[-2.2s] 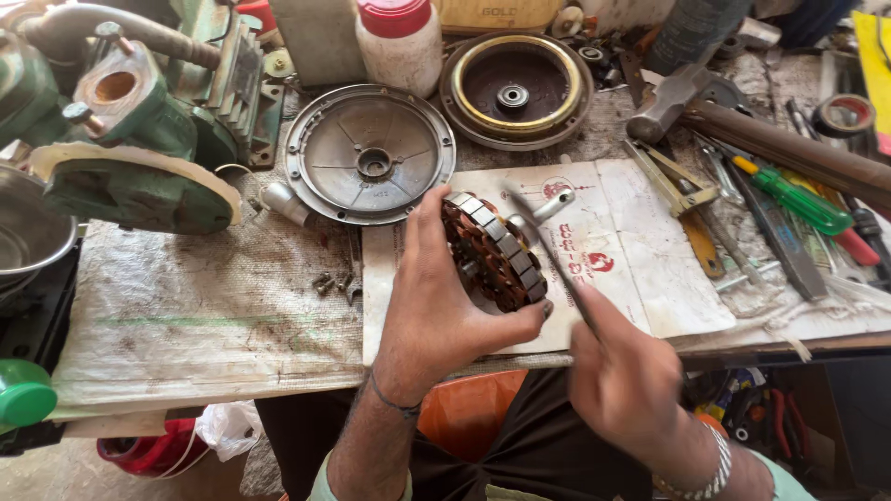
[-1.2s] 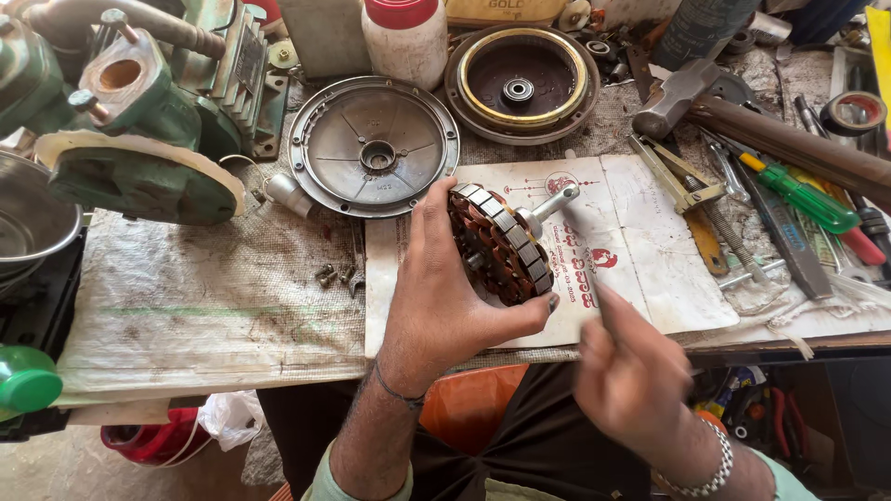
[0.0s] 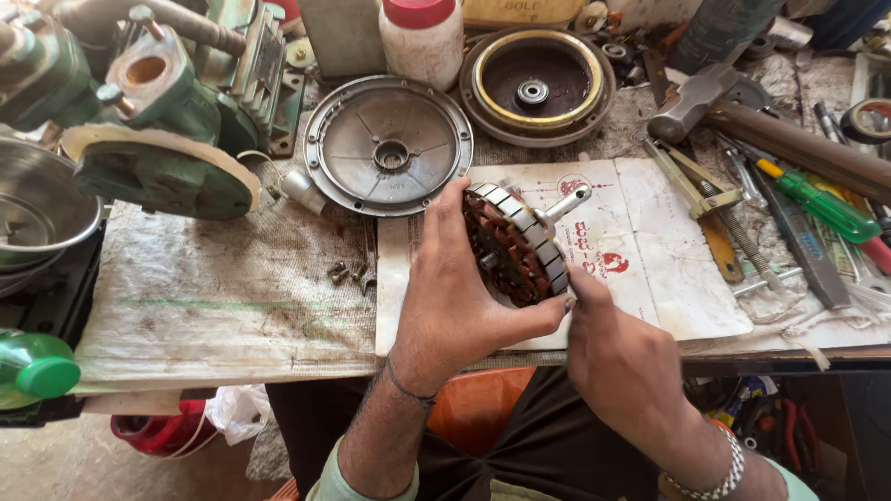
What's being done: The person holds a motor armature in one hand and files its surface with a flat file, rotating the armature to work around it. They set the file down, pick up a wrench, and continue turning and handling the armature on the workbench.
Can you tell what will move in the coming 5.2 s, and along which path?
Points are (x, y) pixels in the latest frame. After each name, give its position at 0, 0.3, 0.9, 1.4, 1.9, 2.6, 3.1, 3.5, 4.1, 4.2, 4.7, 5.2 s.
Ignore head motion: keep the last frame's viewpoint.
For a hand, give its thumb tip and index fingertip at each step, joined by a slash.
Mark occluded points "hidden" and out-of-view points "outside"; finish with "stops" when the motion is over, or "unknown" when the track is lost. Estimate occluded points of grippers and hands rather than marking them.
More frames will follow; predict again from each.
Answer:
motor armature with copper windings and shaft: (515, 245) (515, 245) (515, 245) (514, 245) (510, 250) (520, 249) (520, 259) (522, 272) (522, 276) (521, 271) (518, 251) (507, 246)
open-ended steel wrench: (561, 266) (562, 267) (562, 268) (602, 285) (639, 237) (642, 224) (624, 237) (644, 230) (664, 238) (677, 240) (582, 270) (625, 305)
left hand: (559, 302)/(459, 175) (555, 304)/(461, 174) (556, 303)/(462, 171) (559, 309)/(460, 174) (516, 325)/(494, 180) (518, 321)/(507, 186) (531, 330)/(468, 179) (535, 347)/(507, 192) (547, 360)/(512, 198) (553, 341)/(516, 194) (554, 310)/(483, 168) (555, 304)/(469, 172)
right hand: (588, 333)/(590, 302) (584, 325)/(584, 282) (582, 326)/(584, 274) (603, 329)/(614, 275) (638, 273)/(652, 242) (645, 273)/(661, 241) (627, 282)/(650, 243) (641, 272)/(670, 230) (663, 279)/(674, 247) (678, 292)/(698, 266) (617, 313)/(616, 279) (639, 348)/(651, 316)

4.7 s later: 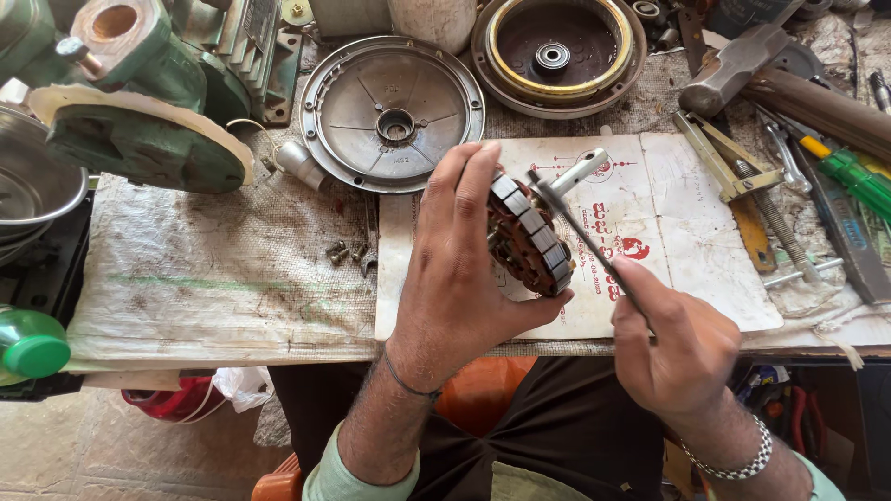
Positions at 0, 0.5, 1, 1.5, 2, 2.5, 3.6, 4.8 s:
motor armature with copper windings and shaft: (529, 234) (518, 228) (507, 223) (512, 223) (516, 218) (520, 229) stops
open-ended steel wrench: (596, 255) (640, 293) (666, 311) (585, 268) (574, 255) (626, 283) (690, 289) (661, 307)
left hand: (564, 297)/(494, 143) (565, 290)/(480, 147) (557, 287)/(468, 144) (558, 289)/(469, 146) (559, 284)/(468, 142) (569, 294)/(478, 143) (574, 300)/(480, 155) (568, 303)/(479, 150)
right hand: (630, 300)/(632, 265) (652, 338)/(667, 306) (653, 324)/(660, 289) (627, 327)/(625, 289) (618, 331)/(608, 286) (629, 322)/(645, 286) (665, 316)/(696, 257) (633, 337)/(671, 281)

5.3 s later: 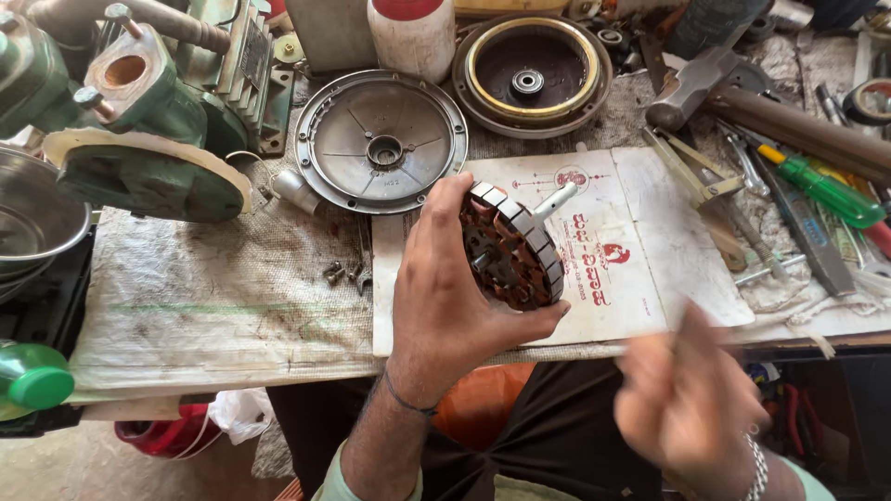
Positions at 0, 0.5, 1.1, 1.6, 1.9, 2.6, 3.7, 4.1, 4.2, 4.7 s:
motor armature with copper windings and shaft: (512, 244) (510, 242) (495, 251) (489, 252) (491, 250) (492, 251) (505, 270) (497, 257) (492, 253) (502, 268)
open-ended steel wrench: (689, 317) (600, 251) (633, 202) (618, 193) stops
left hand: (557, 306)/(466, 172) (557, 304)/(461, 169) (527, 332)/(455, 173) (522, 334)/(446, 171) (528, 336)/(452, 170) (528, 336)/(455, 166) (513, 362)/(493, 191) (513, 339)/(478, 171) (520, 330)/(466, 170) (522, 343)/(486, 186)
right hand: (646, 327)/(665, 268) (610, 305)/(610, 259) (650, 256)/(665, 203) (612, 255)/(622, 217) (605, 262)/(619, 220) (592, 264)/(615, 224) (599, 271)/(611, 243) (604, 269)/(626, 222) (600, 271)/(627, 219) (575, 316)/(581, 214)

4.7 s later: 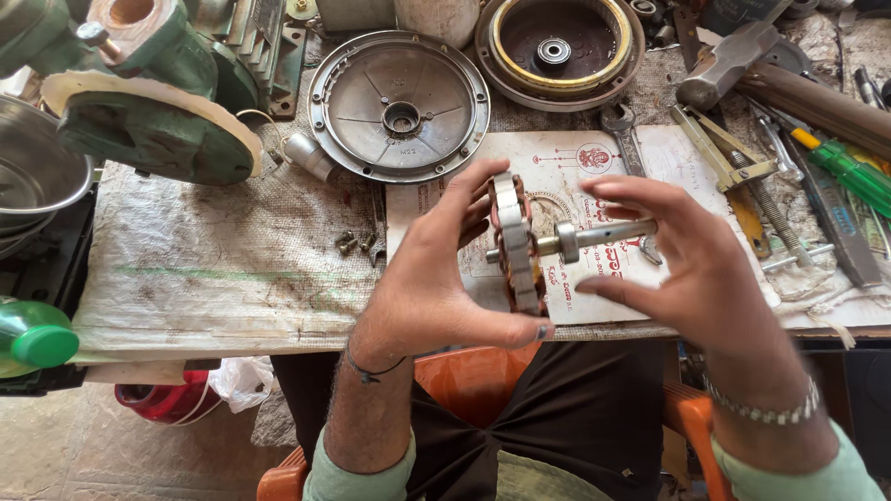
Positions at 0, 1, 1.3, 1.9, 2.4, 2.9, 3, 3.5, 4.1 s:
left hand: (535, 323)/(506, 161) (542, 317)/(528, 169) (541, 319)/(527, 173) (542, 322)/(533, 173) stops
right hand: (588, 299)/(602, 194) (581, 248)/(606, 154) (580, 267)/(587, 184) (576, 274)/(575, 213) (575, 266)/(573, 208) (581, 267)/(594, 182) (579, 259)/(591, 177) (584, 270)/(609, 175) (571, 272)/(568, 214)

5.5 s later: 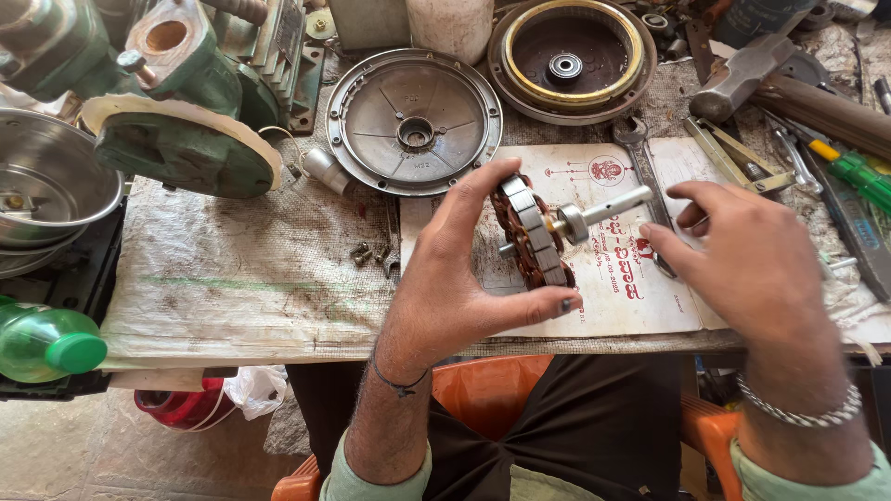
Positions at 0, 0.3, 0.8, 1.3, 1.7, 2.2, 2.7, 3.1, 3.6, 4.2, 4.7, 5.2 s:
motor armature with copper windings and shaft: (532, 234) (527, 232) (521, 231) (522, 233) (545, 250) (538, 252) (538, 257) (540, 251) (543, 239) (544, 251) (572, 239) (578, 235)
open-ended steel wrench: (651, 192) (670, 214) (706, 262) (651, 293) (631, 291) (631, 293) (624, 295) (635, 290) (734, 254) (734, 198) hidden hidden
left hand: (567, 307)/(513, 160) (564, 302)/(504, 159) (568, 290)/(495, 163) (570, 295)/(485, 172) (609, 312)/(512, 188) (599, 318)/(512, 198) (601, 320)/(511, 205) (603, 309)/(512, 198) (605, 293)/(502, 159) (585, 314)/(502, 146) (612, 310)/(539, 167) (617, 313)/(541, 155)
right hand: (646, 238)/(683, 198) (665, 247)/(689, 209) (750, 290)/(707, 243) (688, 329)/(663, 279) (656, 332)/(633, 272) (651, 332)/(627, 276) (645, 345)/(624, 280) (659, 329)/(638, 274) (787, 316)/(764, 255) (746, 230)/(745, 185) (829, 235)/(806, 232) unknown

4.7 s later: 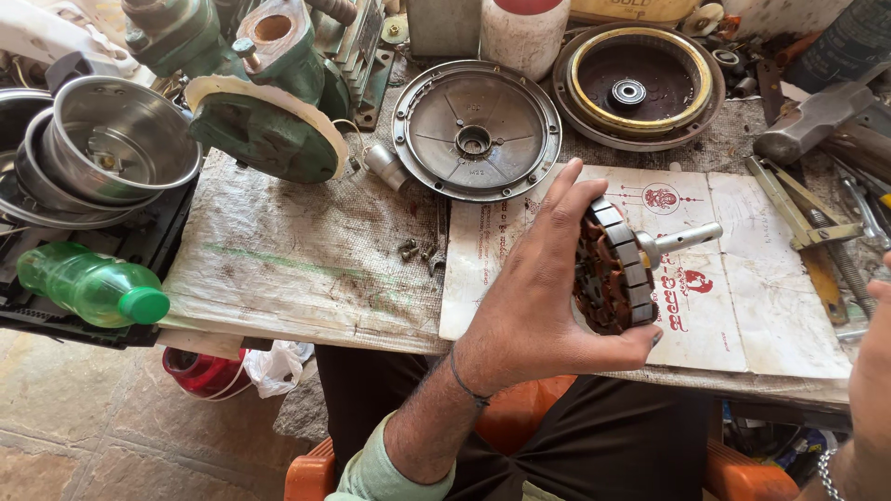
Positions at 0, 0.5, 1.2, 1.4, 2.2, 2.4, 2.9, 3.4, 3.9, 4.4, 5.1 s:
motor armature with copper windings and shaft: (615, 263) (622, 260) (614, 256) (613, 252) (602, 257) (581, 259) (595, 258) (594, 257) (590, 253) (589, 252) (581, 253)
open-ended steel wrench: hidden hidden (735, 282) (705, 273) (661, 279) (659, 295) (633, 273) (702, 320) (647, 291) (633, 267) (654, 299)
left hand: (648, 340)/(591, 187) (652, 343)/(595, 176) (662, 336)/(571, 182) (657, 330)/(579, 182) (651, 336)/(561, 177) (638, 326)/(551, 185) (649, 325)/(554, 181) (651, 320)/(546, 177) (642, 312)/(541, 170) (644, 307)/(539, 172) (633, 306)/(533, 170)

